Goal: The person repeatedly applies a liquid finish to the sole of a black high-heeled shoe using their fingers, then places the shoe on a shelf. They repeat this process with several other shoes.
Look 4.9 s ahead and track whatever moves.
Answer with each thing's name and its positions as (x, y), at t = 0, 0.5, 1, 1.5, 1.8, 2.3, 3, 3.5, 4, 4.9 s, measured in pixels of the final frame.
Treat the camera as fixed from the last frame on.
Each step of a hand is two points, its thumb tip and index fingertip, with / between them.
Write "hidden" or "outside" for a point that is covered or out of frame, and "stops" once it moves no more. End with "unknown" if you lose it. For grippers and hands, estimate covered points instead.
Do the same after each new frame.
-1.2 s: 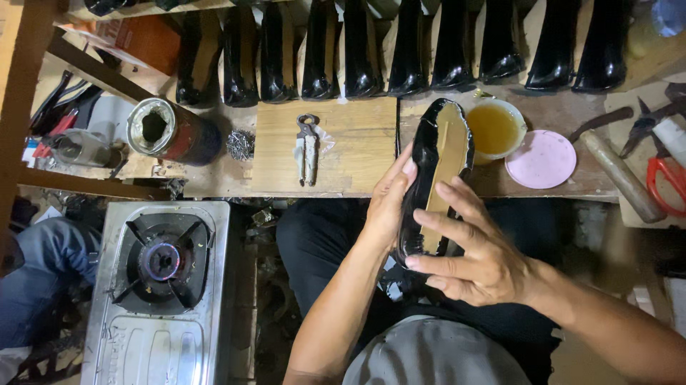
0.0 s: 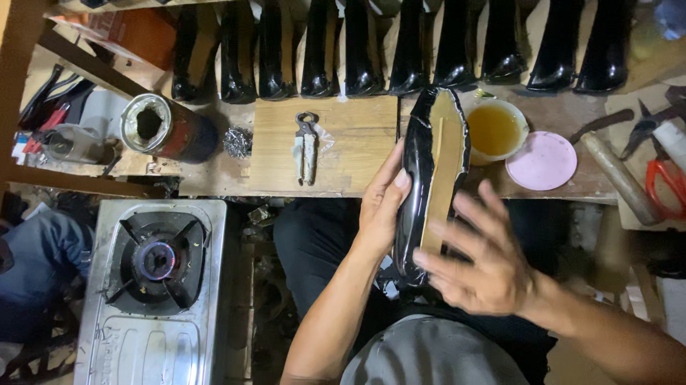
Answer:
black glossy shoe with tan sole: (431, 182) (406, 205) (424, 225) (406, 220) (406, 226) (426, 238) (428, 241) (425, 239) (383, 199) (412, 192)
left hand: (405, 176)/(404, 142) (383, 188)/(397, 156) (402, 207)/(416, 174) (378, 198)/(397, 165) (378, 199)/(401, 166) (409, 223)/(424, 181) (423, 240)/(431, 188) (404, 214)/(420, 179) (339, 184)/(372, 172) (377, 189)/(397, 159)
right hand: (438, 272)/(425, 252) (474, 164)/(490, 136) (450, 230)/(437, 202) (471, 172)/(472, 156) (475, 167)/(489, 145) (440, 224)/(434, 181) (468, 206)/(455, 185) (438, 239)/(425, 222) (485, 212)/(472, 167) (487, 163)/(491, 165)

